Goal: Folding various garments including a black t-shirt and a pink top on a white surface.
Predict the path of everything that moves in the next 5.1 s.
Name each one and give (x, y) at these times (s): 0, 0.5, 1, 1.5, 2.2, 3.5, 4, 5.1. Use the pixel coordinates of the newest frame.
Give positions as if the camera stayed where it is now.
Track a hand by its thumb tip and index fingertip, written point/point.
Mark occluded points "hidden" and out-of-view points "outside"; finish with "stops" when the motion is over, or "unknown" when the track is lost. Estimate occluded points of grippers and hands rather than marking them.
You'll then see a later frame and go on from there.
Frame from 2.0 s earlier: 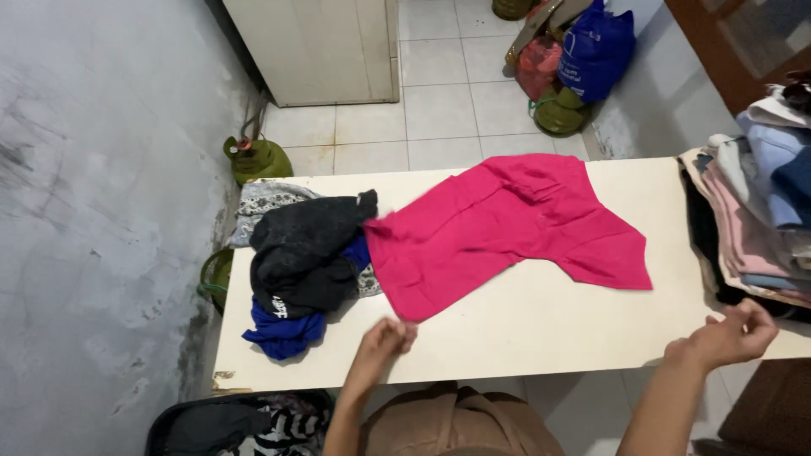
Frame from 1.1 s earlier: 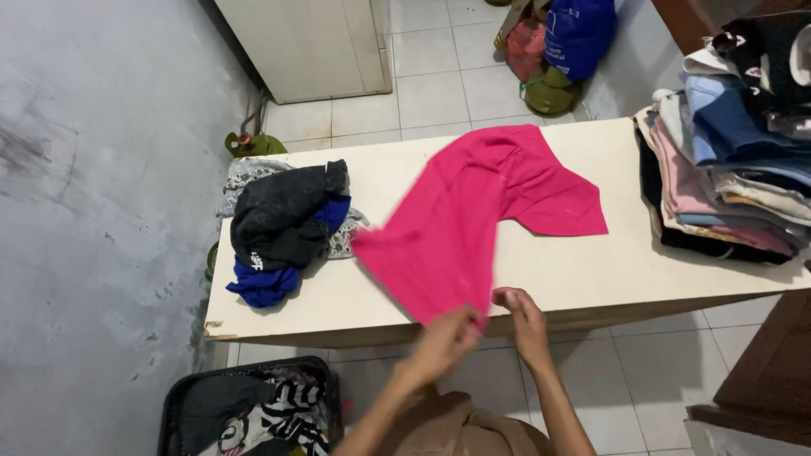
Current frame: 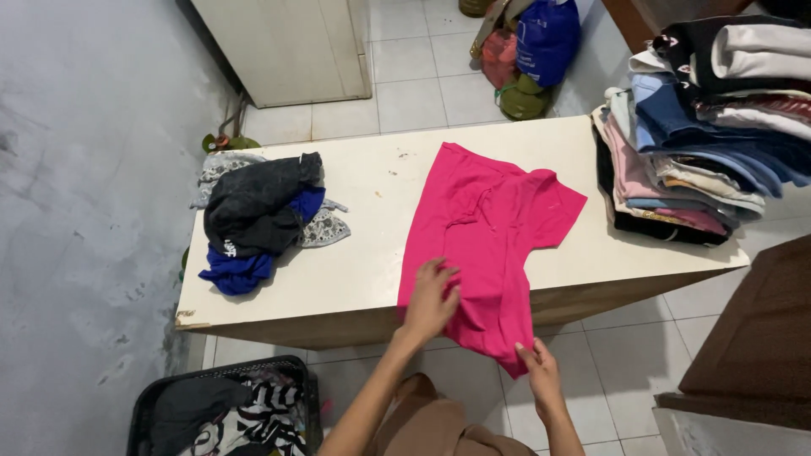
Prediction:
pink t-shirt: (484, 247) (475, 259) (431, 246) (415, 238) (453, 190) (407, 230) (406, 229) (406, 220)
left hand: (458, 290)/(459, 270) (403, 206)/(395, 192) (348, 209)/(322, 192) (288, 165)/(286, 162) (348, 180)/(351, 173) (476, 274)/(476, 271) (477, 277)/(477, 269) (461, 233)/(463, 234)
right hand: (520, 348)/(517, 337) (551, 356)/(547, 344) (542, 307)/(545, 304) (537, 226)/(542, 230) (414, 284)/(407, 268) (475, 279)/(477, 278) (477, 280)/(477, 273) (489, 229)/(481, 225)

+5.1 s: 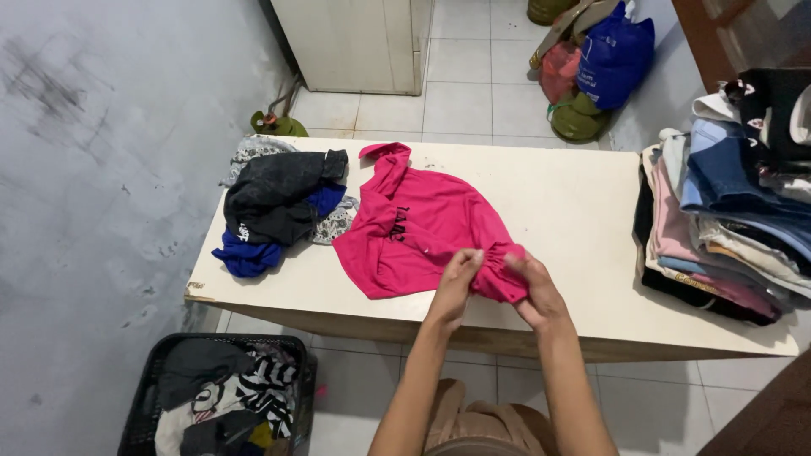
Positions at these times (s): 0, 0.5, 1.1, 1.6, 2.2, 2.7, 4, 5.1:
pink t-shirt: (424, 231) (434, 245) (419, 223) (429, 236) (437, 259) (452, 266) (444, 271) (445, 269)
left hand: (479, 255)/(481, 255) (492, 263)/(490, 257) (455, 222)/(456, 231) (459, 256)/(465, 254) (455, 252)/(460, 255) (453, 247)/(454, 254) (431, 220)/(442, 215) (445, 229)/(451, 225)
right hand: (511, 254)/(503, 248) (534, 250)/(533, 250) (493, 222)/(478, 226) (513, 235)/(500, 230) (494, 255)/(487, 248) (503, 247)/(489, 242) (473, 251)/(470, 242) (460, 258)/(462, 257)

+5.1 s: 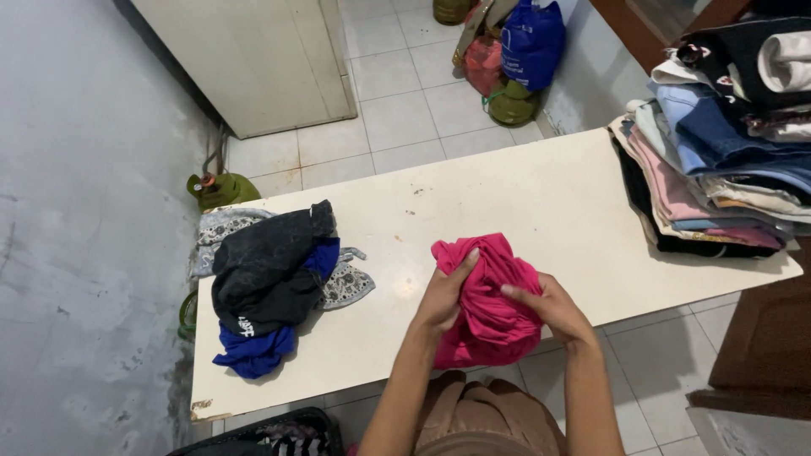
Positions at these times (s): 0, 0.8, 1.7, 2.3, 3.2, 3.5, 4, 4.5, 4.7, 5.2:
pink t-shirt: (490, 300) (505, 301) (511, 302) (497, 300) (512, 302) (513, 306) (508, 304) (533, 302) (538, 306) (535, 274)
left hand: (478, 259)/(479, 251) (503, 287)/(500, 267) (496, 303)/(487, 291) (486, 284)/(482, 266) (497, 281)/(505, 269) (501, 285)/(509, 275) (479, 271)/(493, 269) (524, 293)/(509, 254) (520, 289)/(517, 279) (450, 214)/(444, 188)
right hand: (506, 285)/(504, 283) (529, 270)/(522, 263) (538, 275)/(534, 265) (519, 292)/(520, 274) (531, 286)/(532, 261) (537, 276)/(537, 266) (548, 282)/(536, 271) (552, 297)/(554, 265) (553, 311)/(561, 280) (591, 301)/(595, 280)

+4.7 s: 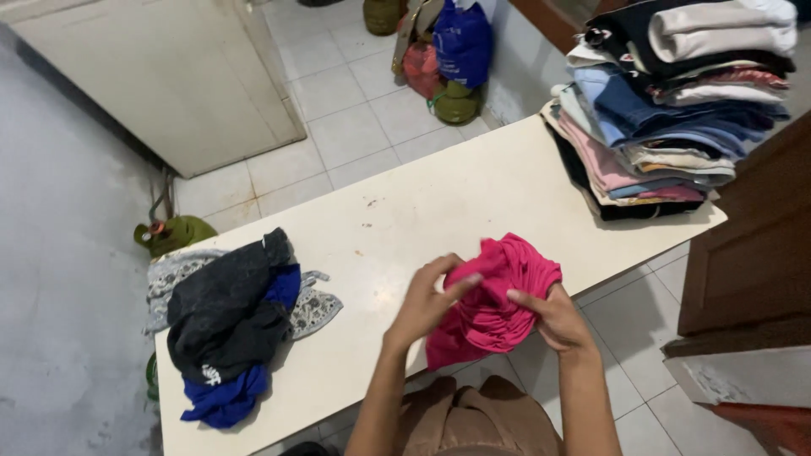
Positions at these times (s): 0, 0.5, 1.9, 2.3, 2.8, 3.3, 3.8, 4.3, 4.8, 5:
pink t-shirt: (498, 295) (489, 265) (459, 282) (465, 282) (461, 293) (462, 303) (452, 308) (428, 231) (422, 223) (419, 222)
left hand: (475, 283)/(471, 274) (391, 222)/(383, 198) (456, 344)/(454, 338) (453, 353)/(451, 350) (372, 365)/(370, 362) (422, 294)/(417, 288) (435, 307)/(423, 297) (314, 218)/(315, 211) (414, 254)/(417, 245) (422, 258)/(409, 232)
right hand: (515, 297)/(518, 265) (549, 280)/(549, 259) (465, 300)/(464, 291) (458, 310)/(461, 294) (522, 219)/(516, 227) (509, 248)/(516, 235) (478, 293)/(487, 289) (520, 180)/(535, 191) (440, 251)/(439, 236) (442, 246)/(438, 238)

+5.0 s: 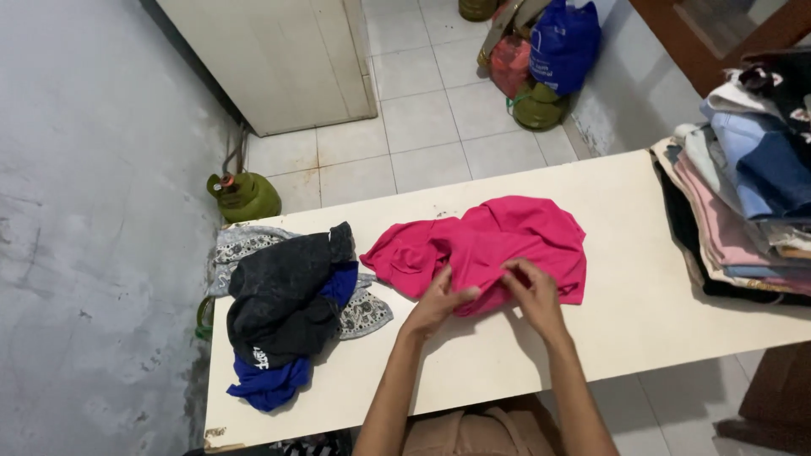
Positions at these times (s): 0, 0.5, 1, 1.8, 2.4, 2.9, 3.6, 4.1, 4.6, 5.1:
left hand: (479, 293)/(468, 259) (449, 278)/(454, 264) (444, 274)/(451, 263) (458, 291)/(463, 280) (450, 275)/(460, 266) (451, 277)/(460, 269) (452, 284)/(458, 270) (454, 286)/(459, 270) stops
right hand: (501, 281)/(499, 272) (494, 262)/(488, 259) (506, 250)/(504, 258) (492, 268)/(494, 264) (515, 266)/(508, 279) (494, 284)/(500, 283) (502, 279)/(506, 273) (469, 297)/(471, 286) (576, 301)/(583, 299) unknown

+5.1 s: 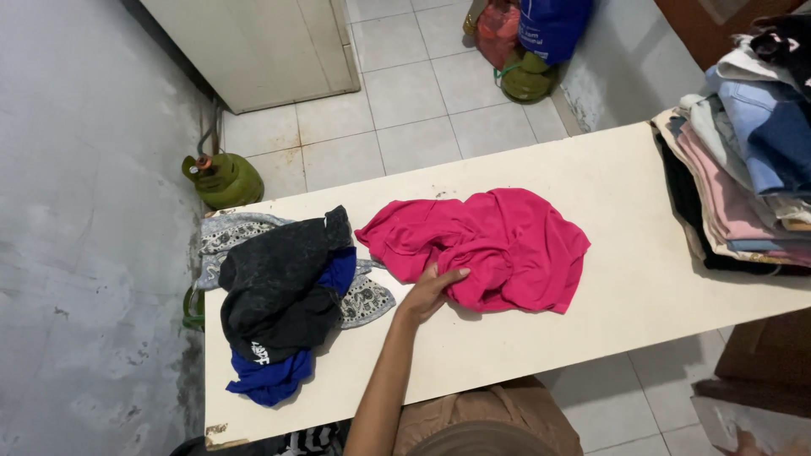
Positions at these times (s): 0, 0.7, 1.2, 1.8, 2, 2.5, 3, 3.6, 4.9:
pink t-shirt: (479, 248) (478, 255) (511, 283) (509, 285) (503, 285) (506, 286) (504, 288) (502, 285) (514, 273)
left hand: (464, 274)/(467, 259) (447, 285)/(448, 272) (360, 250)/(357, 236) (414, 295)/(398, 293) (413, 293)/(405, 289) (414, 289)/(408, 278) (413, 290)/(407, 279) (403, 284)/(402, 273) (401, 267)/(397, 246)

